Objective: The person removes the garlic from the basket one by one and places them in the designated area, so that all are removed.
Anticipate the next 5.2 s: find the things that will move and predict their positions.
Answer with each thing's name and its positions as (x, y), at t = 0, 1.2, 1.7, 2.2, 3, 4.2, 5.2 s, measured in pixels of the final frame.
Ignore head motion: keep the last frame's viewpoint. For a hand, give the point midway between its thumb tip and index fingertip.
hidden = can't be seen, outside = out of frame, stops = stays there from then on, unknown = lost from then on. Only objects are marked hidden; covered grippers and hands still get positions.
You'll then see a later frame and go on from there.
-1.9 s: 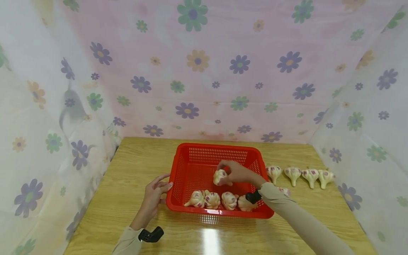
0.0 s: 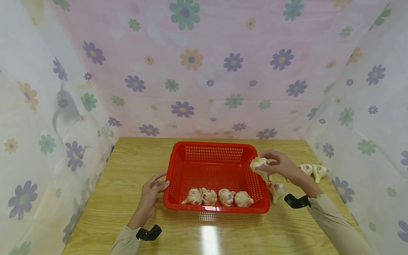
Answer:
white garlic bulb with purple marks: (259, 166) (275, 176) (282, 181) (291, 185) (296, 191) stops
right hand: (264, 163) (283, 172) (289, 176) (297, 179) (302, 185) (298, 173) (254, 174)

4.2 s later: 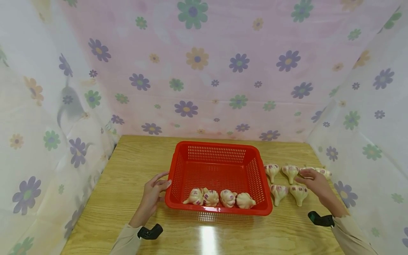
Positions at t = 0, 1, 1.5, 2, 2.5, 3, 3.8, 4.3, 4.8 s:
white garlic bulb with purple marks: (245, 201) (245, 201) (245, 201) (245, 201) (244, 201) (246, 202) (246, 188) (252, 179) (262, 171)
right hand: (301, 176) (256, 176) (242, 184) (238, 192) (240, 198) (243, 201) (244, 186) (252, 176) (264, 169)

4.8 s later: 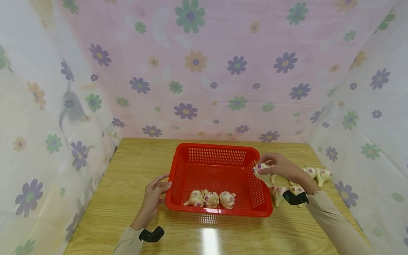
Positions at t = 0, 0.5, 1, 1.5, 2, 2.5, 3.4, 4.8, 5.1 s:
white garlic bulb with purple marks: (262, 172) (273, 172) (286, 173) (298, 177) (306, 179) (312, 184) (317, 194) stops
right hand: (263, 169) (275, 168) (288, 169) (300, 171) (308, 174) (313, 178) (320, 188) (321, 188) (321, 184)

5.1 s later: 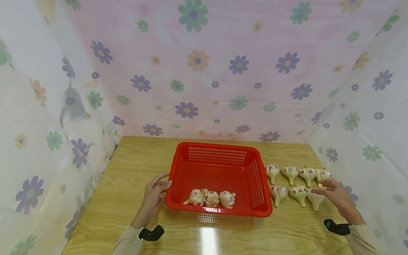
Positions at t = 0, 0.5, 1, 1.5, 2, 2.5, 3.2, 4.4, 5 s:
white garlic bulb with purple marks: (227, 199) (227, 199) (227, 199) (227, 199) (227, 199) (227, 199) (227, 200) (235, 188) (242, 179)
right hand: (321, 185) (304, 176) (276, 176) (258, 179) (241, 187) (231, 195) (228, 201) (235, 189) (244, 177)

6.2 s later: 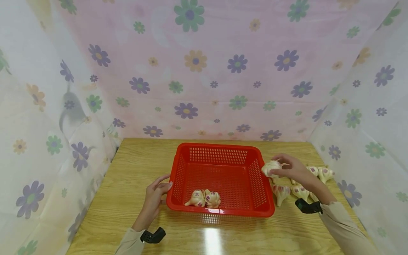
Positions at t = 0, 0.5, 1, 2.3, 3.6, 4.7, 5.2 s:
white garlic bulb with purple marks: (272, 169) (284, 170) (299, 172) (333, 183) (334, 195) stops
right hand: (276, 166) (288, 167) (303, 168) (338, 178) (344, 188) (300, 164) (268, 166)

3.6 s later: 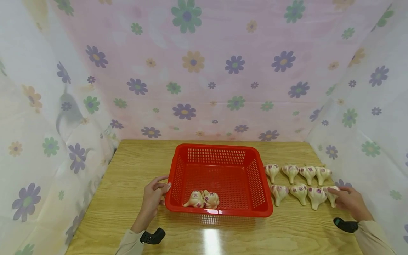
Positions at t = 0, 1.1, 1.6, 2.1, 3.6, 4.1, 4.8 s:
white garlic bulb with purple marks: (212, 200) (212, 200) (212, 200) (212, 200) (211, 200) (218, 200) (221, 194)
right hand: (341, 188) (297, 164) (266, 166) (240, 176) (216, 201) (221, 201) (223, 198)

